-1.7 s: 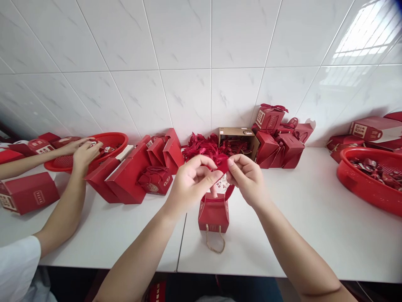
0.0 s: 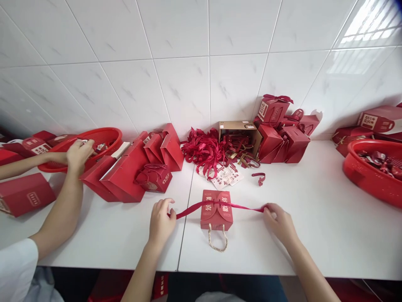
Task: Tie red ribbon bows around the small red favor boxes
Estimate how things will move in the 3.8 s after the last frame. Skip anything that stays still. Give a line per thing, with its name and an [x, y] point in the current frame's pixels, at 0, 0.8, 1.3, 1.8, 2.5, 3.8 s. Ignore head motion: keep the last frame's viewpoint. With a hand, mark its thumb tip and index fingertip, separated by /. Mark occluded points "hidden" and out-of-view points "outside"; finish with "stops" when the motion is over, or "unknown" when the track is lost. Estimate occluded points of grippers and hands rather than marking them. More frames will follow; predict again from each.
red favor box with gold rope handles: [217, 211] [218, 211] [230, 224] [232, 225] [232, 239] [227, 219]
red satin ribbon: [217, 203] [215, 203] [230, 219] [232, 216] [231, 225] [228, 212]
left hand: [174, 211]/[175, 206] [212, 205]/[209, 195] [221, 217]/[209, 223] [218, 227]/[220, 234] [222, 221]/[230, 228] [212, 201]/[216, 197]
right hand: [267, 210]/[266, 213] [223, 209]/[220, 190] [246, 210]/[257, 212] [250, 211]/[252, 221] [239, 232]/[239, 230] [258, 253]/[246, 202]

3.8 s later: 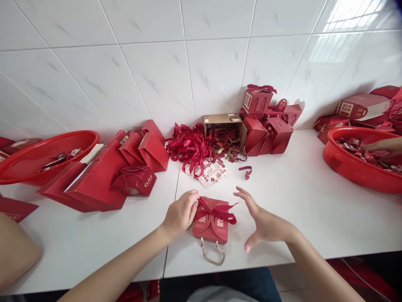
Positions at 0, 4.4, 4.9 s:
red favor box with gold rope handles: [211, 221] [276, 100] [276, 100]
red satin ribbon: [212, 212] [279, 89] [279, 89]
right hand: [243, 251]/[231, 200] [307, 121]/[298, 126] [285, 122]/[288, 121]

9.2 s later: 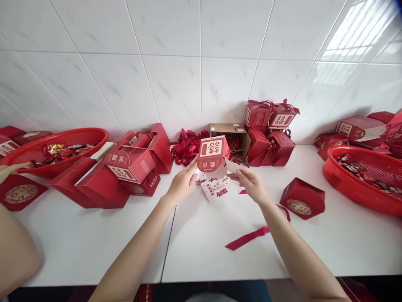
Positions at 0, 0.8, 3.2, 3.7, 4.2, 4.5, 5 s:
red favor box with red cord handles: [212, 158] [200, 167] [307, 176] hidden hidden hidden hidden
white card with red characters: [216, 190] [216, 190] [216, 190] [216, 190] [216, 190] [219, 189] [213, 205]
left hand: [197, 174]/[205, 161] [189, 175]/[187, 169] [232, 223]/[224, 197] unknown
right hand: [237, 170]/[231, 170] [207, 181]/[201, 183] [330, 169]/[290, 172] outside/[188, 292] [237, 258]/[227, 248] [246, 240]/[239, 240] [248, 232]/[247, 237]

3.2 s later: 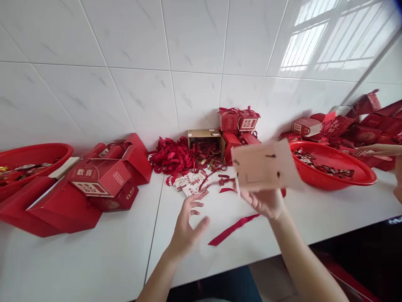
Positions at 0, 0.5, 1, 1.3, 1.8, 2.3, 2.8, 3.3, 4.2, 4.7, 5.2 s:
red satin ribbon: [245, 221] [245, 221] [245, 221] [254, 201] [253, 195] [259, 192] [255, 193] [249, 203] [222, 198] [219, 202] [217, 202]
red favor box with rounded flaps: [100, 177] [100, 177] [100, 177] [100, 177] [100, 177] [100, 177] [100, 177] [102, 177] [209, 225] stops
white card with red characters: [193, 188] [193, 188] [193, 188] [197, 192] [194, 207] [198, 202] stops
right hand: [276, 160]/[252, 167] outside/[170, 299] [217, 253]/[207, 246] [226, 236]/[221, 238] [227, 227]/[227, 233] [229, 228]/[223, 229] [232, 228]/[225, 230] [228, 235]/[225, 234] [220, 210]/[226, 223] [221, 212]/[228, 226] [221, 209]/[228, 223]

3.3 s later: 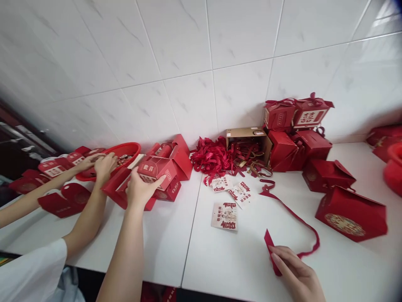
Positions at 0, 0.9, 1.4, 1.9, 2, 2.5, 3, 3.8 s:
red satin ribbon: [317, 240] [277, 232] [271, 235] [267, 233] [266, 233] [245, 228] [238, 237] [226, 252]
red favor box with rounded flaps: [156, 171] [249, 237] [251, 238] [251, 237] [251, 237] [249, 240] [244, 235] [241, 237]
left hand: [162, 177]/[140, 166] [243, 238]/[253, 227] [245, 231]/[254, 229] [246, 230]/[254, 229] [247, 229]/[254, 230] [240, 216]/[245, 224] [227, 233]/[227, 227] [219, 228]/[214, 219]
right hand: [273, 258]/[269, 254] [265, 229]/[273, 246] [267, 232]/[276, 251] [266, 228]/[276, 247] [263, 226]/[272, 245] [249, 222]/[248, 220] unknown

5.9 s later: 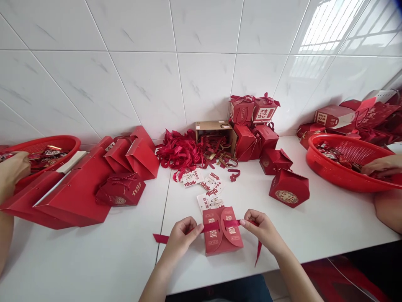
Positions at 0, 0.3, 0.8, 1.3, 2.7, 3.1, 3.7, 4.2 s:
red satin ribbon: [223, 224] [228, 224] [221, 222] [218, 221] [202, 196] [195, 212] [206, 221] [205, 222]
red favor box with rounded flaps: [222, 231] [220, 231] [220, 231] [219, 231] [201, 258] [199, 252] [206, 231] [207, 231]
left hand: [202, 221]/[191, 233] [198, 246]/[201, 257] [182, 226]/[185, 216] [156, 219]/[159, 212] [202, 201]/[201, 203] [189, 202]/[190, 193] [144, 231]/[149, 219] [192, 227]/[186, 220]
right hand: [241, 218]/[248, 225] [253, 228]/[249, 247] [254, 219]/[251, 225] [274, 213]/[272, 212] [202, 210]/[189, 208] [213, 208]/[193, 215] [258, 211]/[256, 217] [228, 225]/[225, 207]

